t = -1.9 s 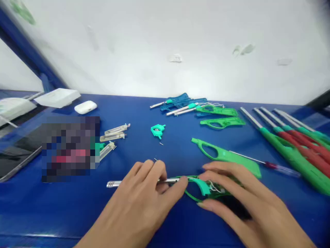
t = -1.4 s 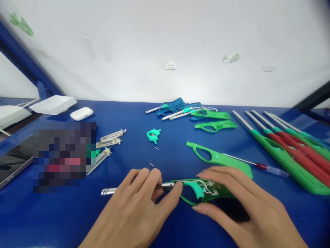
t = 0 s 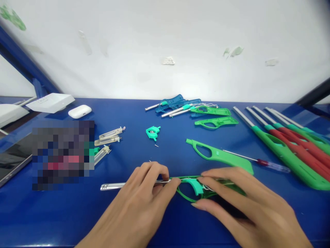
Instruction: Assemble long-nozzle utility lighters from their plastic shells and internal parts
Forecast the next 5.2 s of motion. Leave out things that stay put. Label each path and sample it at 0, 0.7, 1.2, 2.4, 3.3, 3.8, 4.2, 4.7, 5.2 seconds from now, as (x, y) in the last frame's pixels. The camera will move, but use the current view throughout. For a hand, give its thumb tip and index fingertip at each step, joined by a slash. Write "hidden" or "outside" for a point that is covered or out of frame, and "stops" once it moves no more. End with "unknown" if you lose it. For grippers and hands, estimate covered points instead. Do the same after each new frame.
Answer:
open green lighter body with metal nozzle: (189, 186) (189, 186) (188, 188) (190, 190) (192, 194) (194, 196) (197, 198) (194, 197) (199, 199)
left hand: (158, 189)/(179, 182) (153, 187)/(179, 181) (145, 195)/(178, 186) (171, 188)/(180, 190) (164, 188)/(185, 181) (167, 187)/(178, 191) (169, 192)/(183, 195) (171, 185)/(182, 194) (184, 184)/(189, 191)
right hand: (202, 197)/(201, 183) (199, 198)/(189, 182) (196, 186)/(187, 183) (199, 187)/(182, 170) (214, 206)/(205, 186) (211, 206)/(208, 188) (212, 207)/(209, 188) stops

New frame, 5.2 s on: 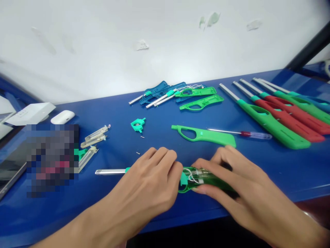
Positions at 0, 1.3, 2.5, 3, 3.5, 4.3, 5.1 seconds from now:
open green lighter body with metal nozzle: (184, 178) (179, 177) (173, 178) (174, 178) (175, 179) (182, 179) (181, 182)
left hand: (167, 168)/(175, 173) (143, 175)/(155, 168) (132, 178)/(157, 176) (136, 173)/(156, 166) (141, 183)/(158, 167) (170, 213)/(183, 183) (160, 202)/(183, 186)
right hand: (197, 185)/(192, 167) (198, 188)/(196, 166) (206, 184)/(180, 179) (202, 181)/(179, 178) (198, 185)/(184, 169) (229, 198)/(208, 191) (228, 197)/(205, 190)

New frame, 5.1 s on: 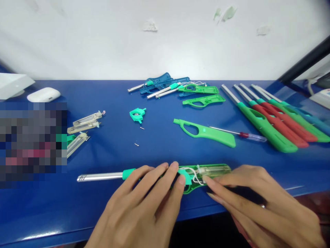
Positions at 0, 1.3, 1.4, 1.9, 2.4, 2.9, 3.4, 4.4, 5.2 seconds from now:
open green lighter body with metal nozzle: (182, 177) (182, 177) (182, 177) (186, 176) (190, 178) (191, 178) (192, 179) (188, 175) (188, 175)
left hand: (160, 197)/(184, 181) (170, 204)/(187, 180) (173, 207)/(187, 181) (171, 203)/(186, 179) (180, 188)/(190, 187) (184, 194)/(190, 188) (189, 183)/(190, 188) (191, 176)/(190, 179) (188, 174)/(186, 181)

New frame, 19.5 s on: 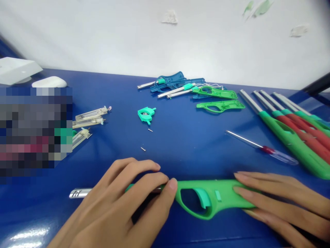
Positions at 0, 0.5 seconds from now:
left hand: (167, 219)/(177, 194) (151, 191)/(171, 181)

